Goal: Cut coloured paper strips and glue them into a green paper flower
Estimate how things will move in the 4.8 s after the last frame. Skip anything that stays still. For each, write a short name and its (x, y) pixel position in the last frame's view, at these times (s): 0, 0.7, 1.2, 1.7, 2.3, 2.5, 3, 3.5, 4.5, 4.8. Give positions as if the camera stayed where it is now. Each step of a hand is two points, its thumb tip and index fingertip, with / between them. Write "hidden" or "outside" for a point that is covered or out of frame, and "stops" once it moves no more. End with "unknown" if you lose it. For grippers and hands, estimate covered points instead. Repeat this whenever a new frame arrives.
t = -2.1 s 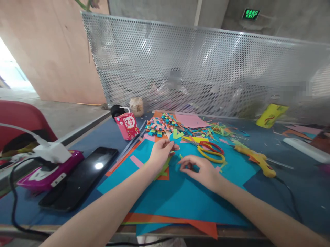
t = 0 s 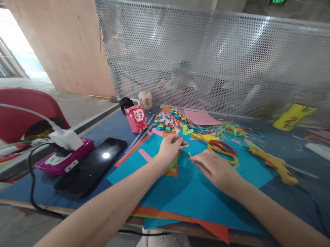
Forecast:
green zigzag paper piece: (187, 130) (188, 131) (187, 130) (187, 130) (187, 130) (187, 131) (187, 131) (187, 130) (194, 129) (200, 133)
narrow green paper strip: (191, 156) (190, 155) (198, 163) (198, 163) (198, 163) (196, 160) hidden hidden (200, 164) (200, 164)
left hand: (183, 138)/(183, 140) (184, 138)/(183, 140) (183, 138)/(183, 140) (183, 138)/(183, 140) (183, 138)/(182, 139) (182, 138)/(182, 139) (183, 138)/(183, 139) (183, 138)/(182, 140) (191, 137)/(187, 140) (196, 141)/(192, 143)
right hand: (196, 165)/(188, 162) (192, 165)/(186, 164) (196, 159)/(189, 156) (193, 166)/(184, 160) (197, 155)/(191, 151) (196, 160)/(190, 151) (195, 164)/(185, 159) (194, 166)/(186, 164) (202, 149)/(202, 141) (203, 148)/(201, 145)

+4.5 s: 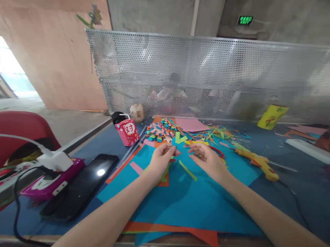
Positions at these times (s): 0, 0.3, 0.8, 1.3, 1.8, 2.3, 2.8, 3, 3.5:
green zigzag paper piece: (180, 139) (186, 142) (191, 146) (189, 145) (183, 140) (183, 175) stops
left hand: (178, 146)/(175, 149) (182, 150)/(180, 152) (184, 154)/(182, 156) (182, 151)/(180, 154) (178, 147)/(176, 150) (173, 151)/(174, 160) (189, 159)/(189, 149) (189, 160)/(190, 160) (194, 165)/(196, 164)
right hand: (190, 157)/(189, 150) (190, 156)/(189, 153) (192, 153)/(193, 158) (194, 155)/(192, 157) (196, 151)/(198, 148) (205, 143)/(206, 139) (195, 158)/(195, 146) (197, 160)/(194, 151) (211, 205)/(200, 190)

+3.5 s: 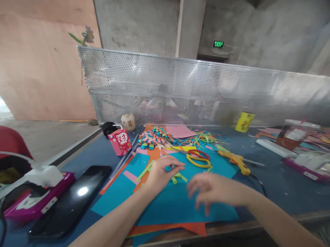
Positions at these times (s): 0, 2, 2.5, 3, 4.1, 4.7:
left hand: (184, 167)/(185, 166) (166, 161)/(169, 159) (98, 182)/(94, 172) unknown

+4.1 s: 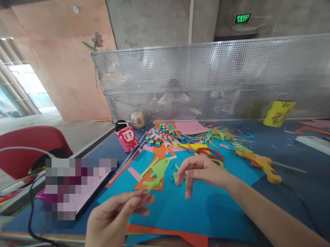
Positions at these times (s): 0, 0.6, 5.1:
left hand: (138, 196)/(140, 195) (165, 208)/(174, 205) (172, 171)/(180, 161)
right hand: (186, 175)/(180, 177) (176, 204)/(167, 207) (192, 166)/(188, 164)

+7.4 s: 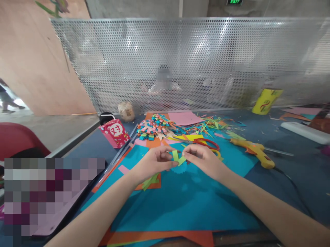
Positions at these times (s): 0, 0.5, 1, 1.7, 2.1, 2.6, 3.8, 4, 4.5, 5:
green zigzag paper piece: (178, 158) (176, 152) (176, 152) (177, 152) (176, 153) (176, 152) (175, 151) (175, 151) stops
left hand: (179, 164)/(179, 154) (180, 157)/(175, 150) (180, 158)/(177, 152) (181, 160)/(177, 152) (180, 160)/(177, 154) (180, 160)/(177, 155) (180, 159)/(174, 152) (180, 158)/(173, 151) stops

